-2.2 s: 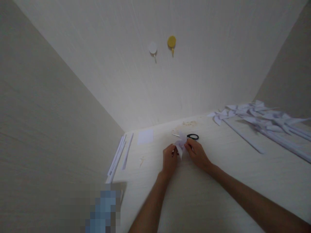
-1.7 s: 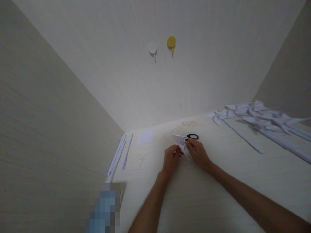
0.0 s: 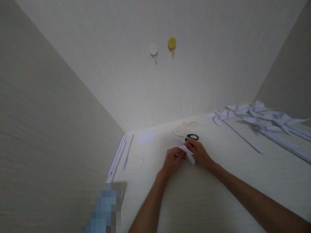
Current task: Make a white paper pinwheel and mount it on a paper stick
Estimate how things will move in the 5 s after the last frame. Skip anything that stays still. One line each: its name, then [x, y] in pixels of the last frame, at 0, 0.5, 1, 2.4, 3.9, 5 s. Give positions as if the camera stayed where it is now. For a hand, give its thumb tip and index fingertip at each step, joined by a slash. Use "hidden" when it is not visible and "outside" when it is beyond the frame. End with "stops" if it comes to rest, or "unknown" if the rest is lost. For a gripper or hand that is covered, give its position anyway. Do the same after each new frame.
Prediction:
white paper pinwheel head: [185, 150] [184, 150] [178, 146] [176, 144] [179, 144] [177, 147]
left hand: [184, 152]/[188, 154] [183, 151]/[187, 155] [176, 151]/[179, 153] [175, 150]/[179, 154] [177, 149]/[181, 155] [177, 152]/[183, 151]
right hand: [186, 143]/[189, 149] [184, 146]/[186, 150] [190, 141]/[189, 142] [180, 150]/[185, 140] [181, 148]/[185, 140] [183, 148]/[179, 146]

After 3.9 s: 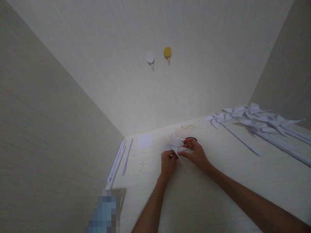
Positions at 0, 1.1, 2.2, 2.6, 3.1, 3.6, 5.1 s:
white paper pinwheel head: [178, 148] [176, 150] [176, 150] [175, 149] [168, 147] [167, 146] [179, 147]
left hand: [177, 153]/[180, 158] [176, 156]/[182, 155] [177, 154]/[183, 156] [177, 154]/[182, 156] [173, 150]/[174, 150] [171, 148]/[169, 149] [177, 149]/[178, 151]
right hand: [180, 152]/[184, 143] [182, 151]/[178, 150] [181, 153]/[177, 152] [180, 154]/[177, 152] [189, 144]/[185, 141] [185, 146]/[185, 145] [185, 146]/[184, 137]

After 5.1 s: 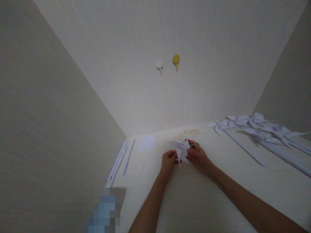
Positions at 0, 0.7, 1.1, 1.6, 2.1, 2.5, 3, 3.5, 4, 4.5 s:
left hand: [179, 152]/[180, 154] [180, 153]/[181, 154] [178, 154]/[180, 155] [180, 155]/[182, 156] [179, 154]/[181, 154] [179, 154]/[180, 157] [179, 154]/[181, 157] [174, 151]/[175, 151] [166, 149]/[168, 150] [131, 146]/[133, 146]
right hand: [188, 150]/[187, 141] [187, 150]/[187, 141] [187, 149]/[188, 150] [184, 154]/[183, 154] [184, 152]/[184, 153] [183, 153]/[183, 154] [185, 153]/[183, 154] [187, 151]/[186, 151] stops

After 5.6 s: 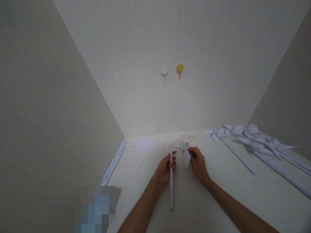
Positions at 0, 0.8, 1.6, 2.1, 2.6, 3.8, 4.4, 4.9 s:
white paper pinwheel head: [187, 154] [187, 154] [186, 154] [183, 155] [185, 157] [181, 156] stops
rolled white paper stick: [172, 176] [170, 179] [169, 178] [167, 181] [166, 181] [166, 182] [166, 184] [167, 184]
left hand: [171, 155]/[175, 153] [178, 160]/[178, 151] [177, 161]/[178, 152] [175, 155]/[176, 157] [175, 155]/[177, 155] [176, 156]/[175, 157] [177, 157]/[176, 158] [177, 157]/[177, 160]
right hand: [189, 153]/[187, 152] [189, 153]/[187, 153] [188, 154]/[187, 155] [186, 156]/[185, 158] [188, 156]/[186, 157] [185, 157]/[184, 160] stops

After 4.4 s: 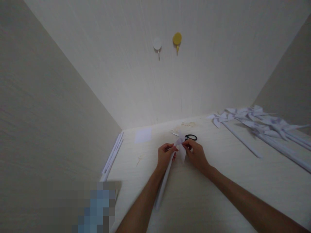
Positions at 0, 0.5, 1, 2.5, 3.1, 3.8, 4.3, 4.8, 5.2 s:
white paper pinwheel head: [181, 146] [181, 147] [179, 142] [165, 128] [161, 132] [161, 132] [165, 128] [163, 129] [167, 125]
rolled white paper stick: [166, 175] [167, 176] [167, 175] [176, 160] [175, 163] [175, 163] [177, 160] [178, 159] [183, 157]
left hand: [176, 146]/[176, 147] [177, 146]/[177, 149] [175, 145]/[174, 145] [168, 142]/[172, 140] [161, 135]/[169, 137] [164, 136]/[169, 138] [172, 142]/[177, 145] [173, 142]/[176, 146] [171, 142]/[174, 142]
right hand: [184, 146]/[183, 147] [185, 146]/[183, 148] [184, 144]/[183, 144] [175, 158]/[182, 162] [174, 162]/[182, 164] [173, 162]/[181, 164] [175, 157]/[183, 162] [175, 155]/[180, 156] [180, 151]/[183, 152]

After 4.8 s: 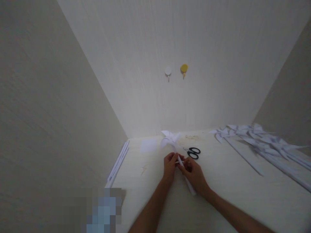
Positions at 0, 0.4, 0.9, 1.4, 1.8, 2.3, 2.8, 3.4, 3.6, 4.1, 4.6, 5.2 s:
white paper pinwheel head: [170, 139] [173, 137] [226, 141] [241, 145] [241, 145] [241, 148] stops
rolled white paper stick: [184, 169] [189, 167] [259, 172] [274, 180] [275, 180] [271, 178] stops
left hand: [178, 153]/[181, 157] [177, 152]/[179, 153] [178, 153]/[178, 151] [179, 154]/[178, 153] [179, 154]/[179, 152] [179, 154]/[179, 153] [181, 156]/[181, 155] [175, 155]/[177, 154] [157, 147]/[160, 146] [151, 152]/[152, 151] [150, 151]/[152, 149] [149, 148]/[151, 146]
right hand: [180, 165]/[185, 168] [185, 162]/[188, 164] [252, 171]/[260, 176] [267, 176]/[273, 182] [268, 176]/[272, 180] [268, 173]/[276, 178] [196, 153]/[201, 162] [188, 154]/[190, 162] stops

